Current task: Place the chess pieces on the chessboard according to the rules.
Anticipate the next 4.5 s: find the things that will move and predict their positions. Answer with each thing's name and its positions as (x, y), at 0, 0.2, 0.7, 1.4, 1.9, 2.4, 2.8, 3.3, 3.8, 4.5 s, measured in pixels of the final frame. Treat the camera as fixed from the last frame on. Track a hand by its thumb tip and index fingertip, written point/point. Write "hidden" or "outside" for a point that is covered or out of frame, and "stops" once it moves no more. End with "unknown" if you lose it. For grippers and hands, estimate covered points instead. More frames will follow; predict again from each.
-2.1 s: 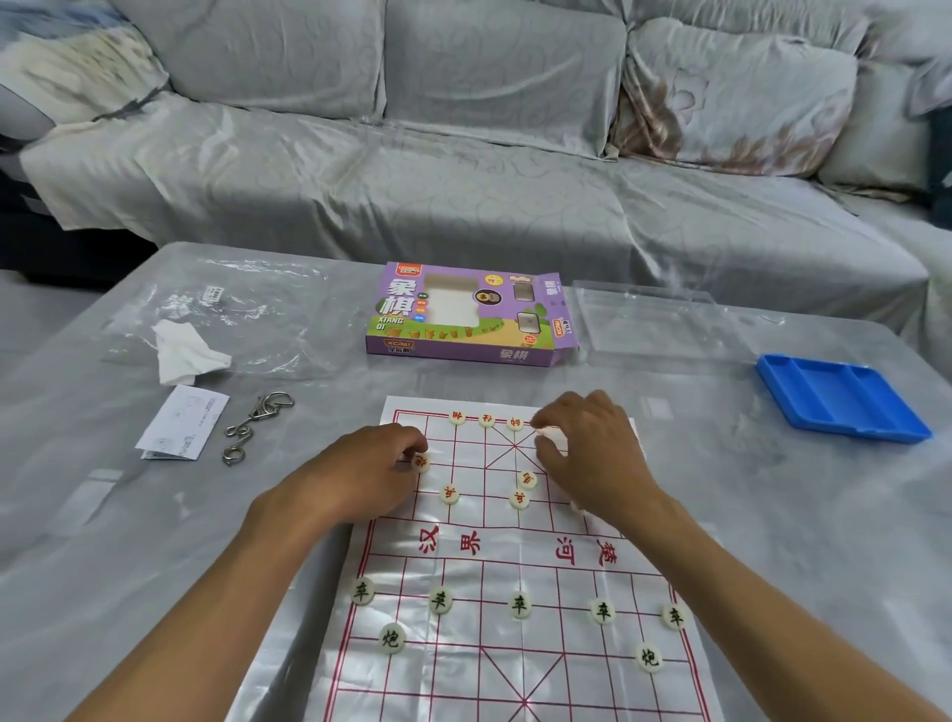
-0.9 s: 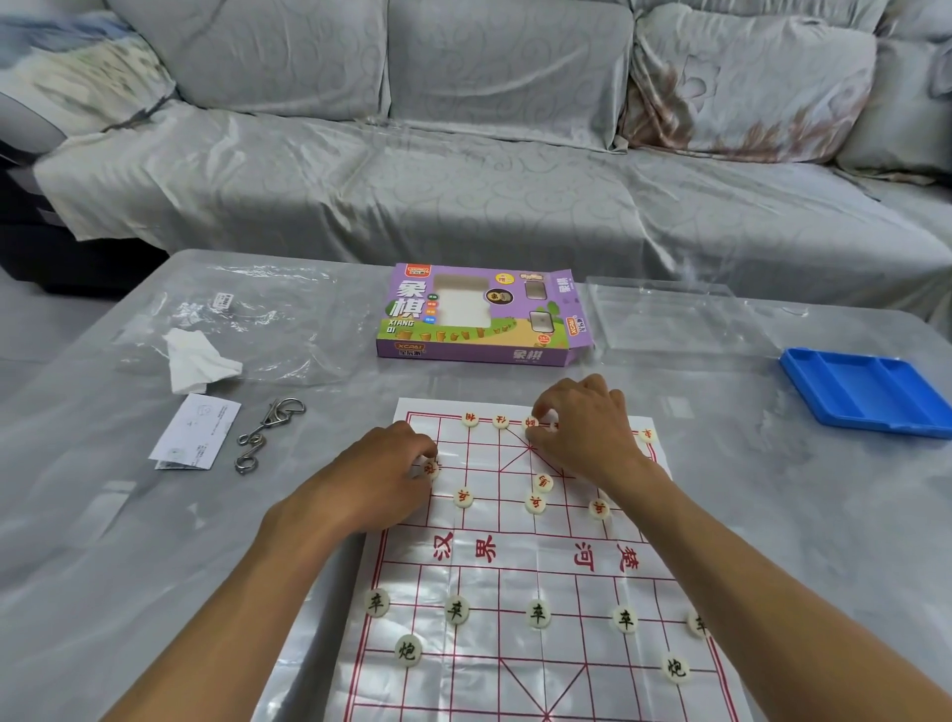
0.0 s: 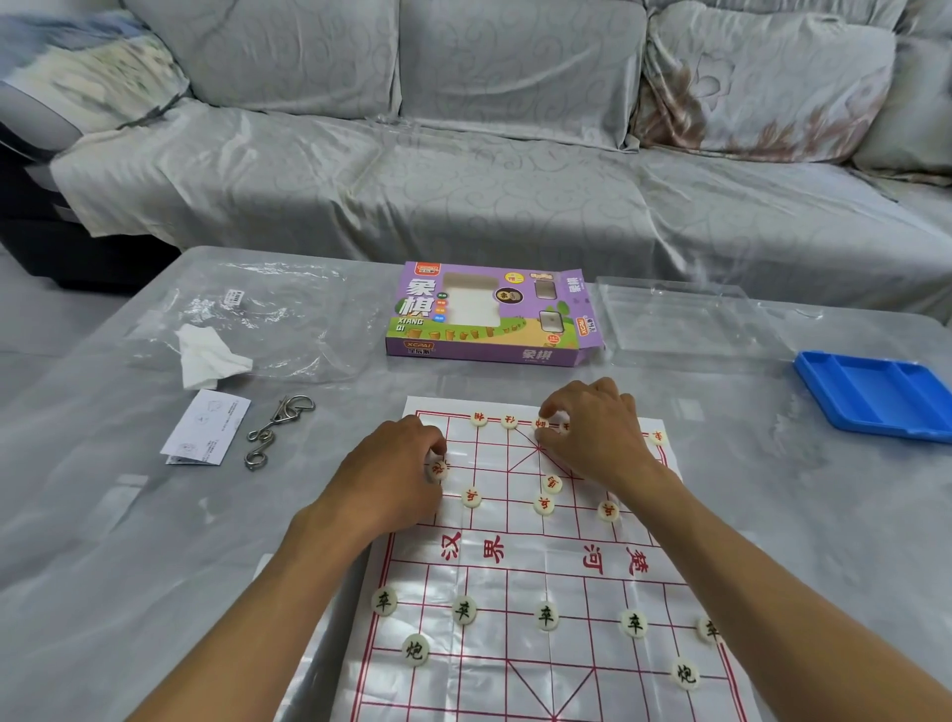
left hand: (440, 471)/(448, 452) (446, 459)/(446, 449) (451, 457)/(445, 449) (453, 468)/(447, 442) (388, 476)/(404, 461) (408, 471)/(413, 456) (409, 500)/(413, 474) (411, 500)/(413, 471) (414, 502)/(414, 466) (414, 504)/(416, 463)
right hand: (532, 421)/(541, 405) (531, 420)/(541, 404) (532, 422)/(540, 406) (625, 447)/(623, 433) (607, 463)/(597, 443) (593, 467)/(584, 456) (591, 468)/(585, 457) (591, 469)/(582, 449) stops

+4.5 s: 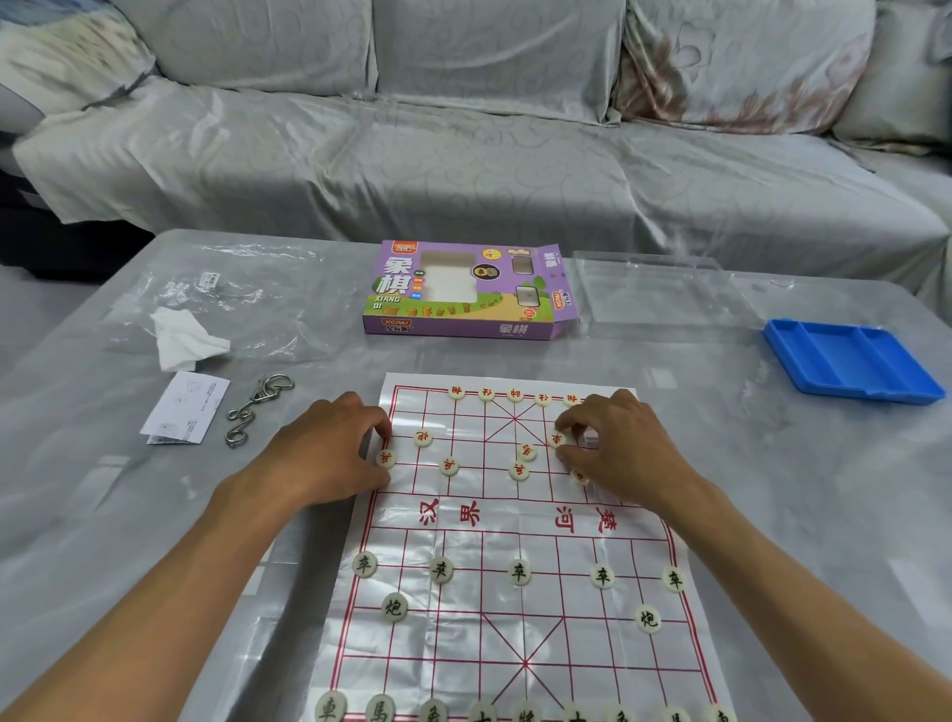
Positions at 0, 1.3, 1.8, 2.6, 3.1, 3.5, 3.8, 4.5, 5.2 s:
round red horse chess piece: (527, 453) (514, 429) (425, 391) stops
round red chariot chess piece: (558, 438) hidden hidden (555, 442) (487, 395) (398, 382) stops
left hand: (393, 474)/(394, 435) (395, 474)/(394, 434) (392, 468)/(392, 429) (393, 473)/(396, 425) (393, 476)/(393, 416) (390, 474)/(391, 414) (390, 472)/(392, 409) (392, 475)/(393, 413) (392, 481)/(390, 417)
right hand: (559, 435)/(556, 415) (508, 426)/(499, 410) (424, 389)/(410, 376) (554, 443)/(546, 422) (487, 400)/(482, 387) (394, 383)/(394, 366) (395, 388)/(393, 372) (491, 400)/(485, 383) (621, 443)/(614, 432)

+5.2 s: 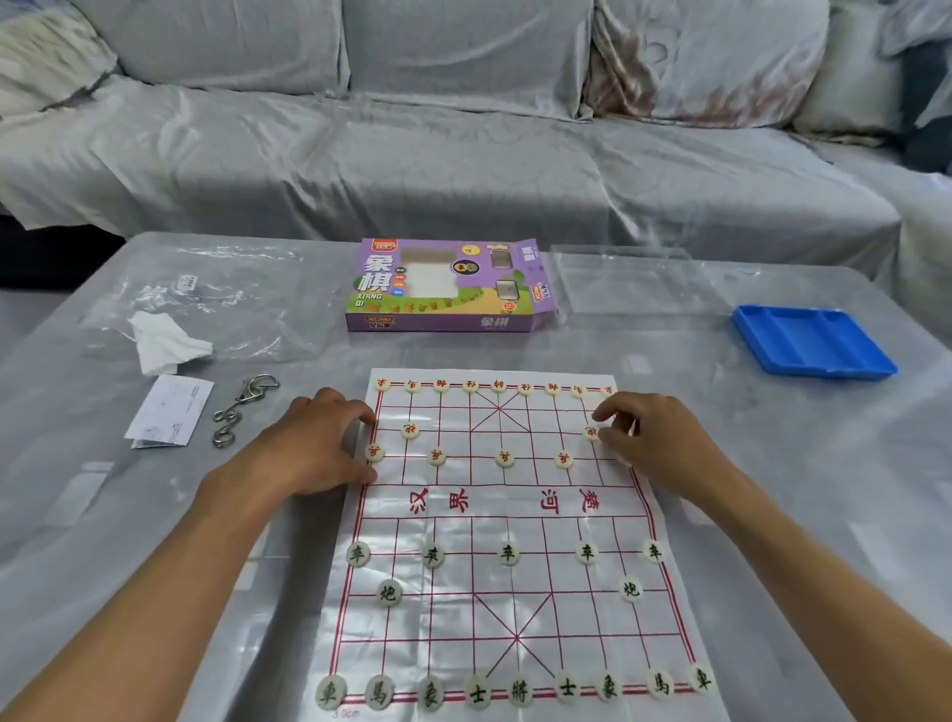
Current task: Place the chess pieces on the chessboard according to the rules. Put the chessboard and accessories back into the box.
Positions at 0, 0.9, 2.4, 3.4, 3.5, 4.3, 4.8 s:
blue plastic case with clear lid: (812, 342) (843, 351) outside (915, 606) (928, 611) (943, 581) (910, 572)
clear plastic packaging tray: (626, 287) (626, 287) (715, 360) (709, 374) stops
left hand: (381, 473)/(376, 412) (701, 457)/(712, 419) (746, 419)/(745, 389) (934, 671)/(902, 600) (937, 674)/(901, 599) (900, 617)/(861, 563) (881, 583)/(867, 567)
right hand: (601, 427)/(594, 417) (823, 393)/(808, 365) (908, 607)/(886, 606) outside outside (924, 652)/outside (935, 614)/(930, 532)

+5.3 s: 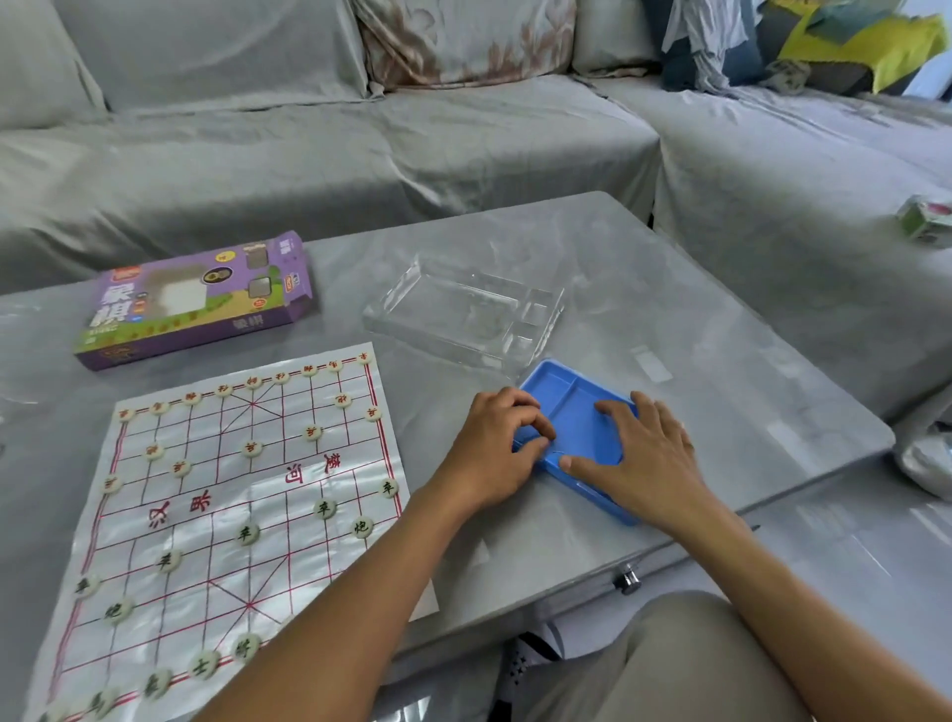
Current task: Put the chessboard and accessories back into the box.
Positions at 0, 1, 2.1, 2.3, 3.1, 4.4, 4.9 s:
blue plastic case with clear lid: (580, 438) (544, 443) (544, 443) (544, 443) (579, 442) (492, 369) (494, 372)
clear plastic packaging tray: (469, 313) (469, 313) (469, 313) (469, 313) (469, 313) (516, 412) (518, 403)
folded white instruction leaflet: hidden outside (440, 285) (438, 297) (441, 298) hidden hidden
left hand: (547, 438)/(553, 434) outside (344, 365)/(355, 349) (356, 372)/(369, 359) (438, 402)/(448, 378) (452, 465)/(452, 439) (453, 454)/(456, 410)
right hand: (556, 454)/(594, 401) (72, 528)/(72, 485) (478, 290)/(465, 282) (480, 296)/(463, 295) (557, 489)/(555, 381) (435, 381)/(471, 329) (471, 359)/(505, 324)

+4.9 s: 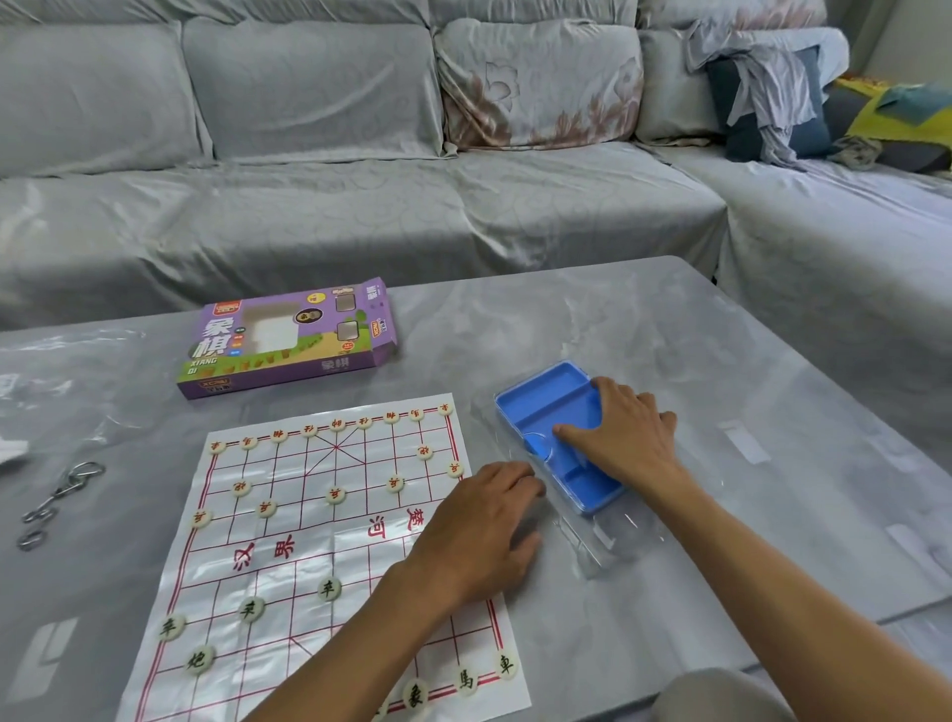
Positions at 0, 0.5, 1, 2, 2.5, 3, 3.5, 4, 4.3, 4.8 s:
blue plastic case with clear lid: (573, 435) (607, 417) (554, 387) (591, 444) (592, 439) (568, 423) stops
S-shaped metal ring puzzle: (36, 527) (36, 527) (36, 527) (36, 527) (36, 527) (30, 528) (23, 529) outside hidden hidden
looped metal wire puzzle: (77, 478) (77, 478) (77, 478) (77, 478) (77, 478) (77, 478) (77, 478) (68, 490) (86, 488) (123, 495)
left hand: (549, 527)/(550, 478) (554, 533)/(557, 470) (506, 407)/(492, 392) (536, 473)/(526, 428) (518, 471)/(511, 428) (64, 515)/(66, 473) (10, 539)/(33, 527) outside (34, 537)/(13, 539) (34, 534)/(43, 536)
right hand: (560, 423)/(594, 388) (612, 378)/(624, 353) (595, 413)/(621, 386) (544, 454)/(577, 400) (536, 435)/(561, 403) (219, 511)/(218, 470) (73, 540)/(68, 512) (48, 497)/(73, 476) (82, 486)/(84, 495) (72, 494)/(77, 502)

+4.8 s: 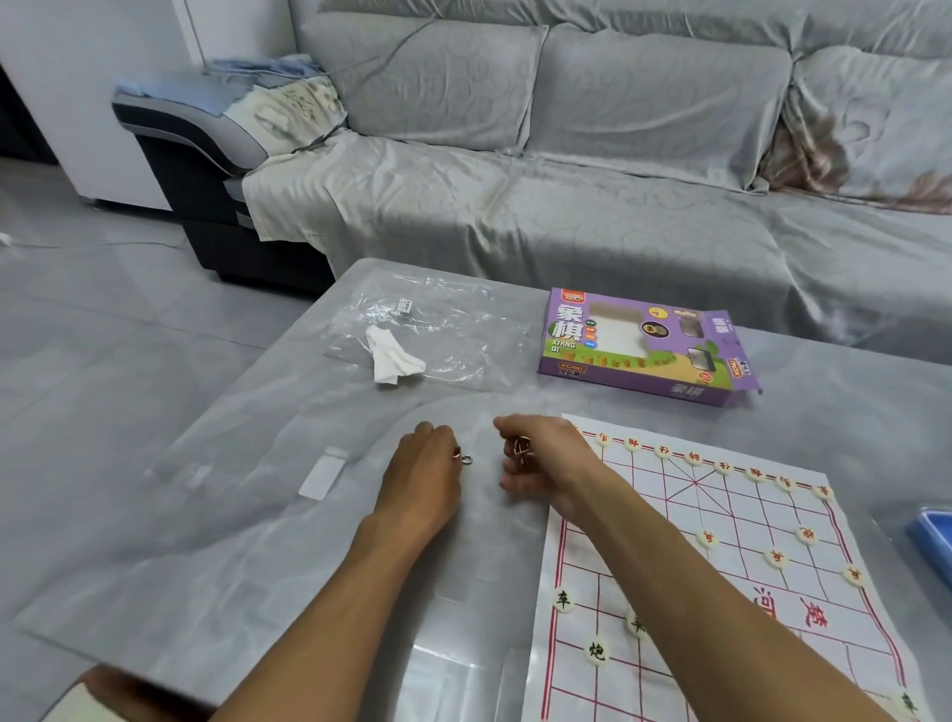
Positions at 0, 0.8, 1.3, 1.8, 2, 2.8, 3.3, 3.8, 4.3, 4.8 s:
S-shaped metal ring puzzle: hidden (404, 453) (400, 459) (404, 461) (404, 460) (680, 558) outside outside outside outside
looped metal wire puzzle: (521, 448) (460, 455) (449, 476) (446, 473) (446, 476) (815, 558) outside outside stops
left hand: (445, 449)/(447, 453) (403, 423)/(425, 428) (403, 420)/(422, 425) (411, 421)/(428, 427) (412, 422)/(429, 427) (737, 535)/(780, 552) outside outside outside (914, 482)/(899, 466)
right hand: (494, 433)/(496, 441) (441, 459)/(466, 442) (451, 461)/(462, 453) (458, 468)/(471, 468) (456, 479)/(471, 478) (851, 519)/(860, 545) outside outside outside outside

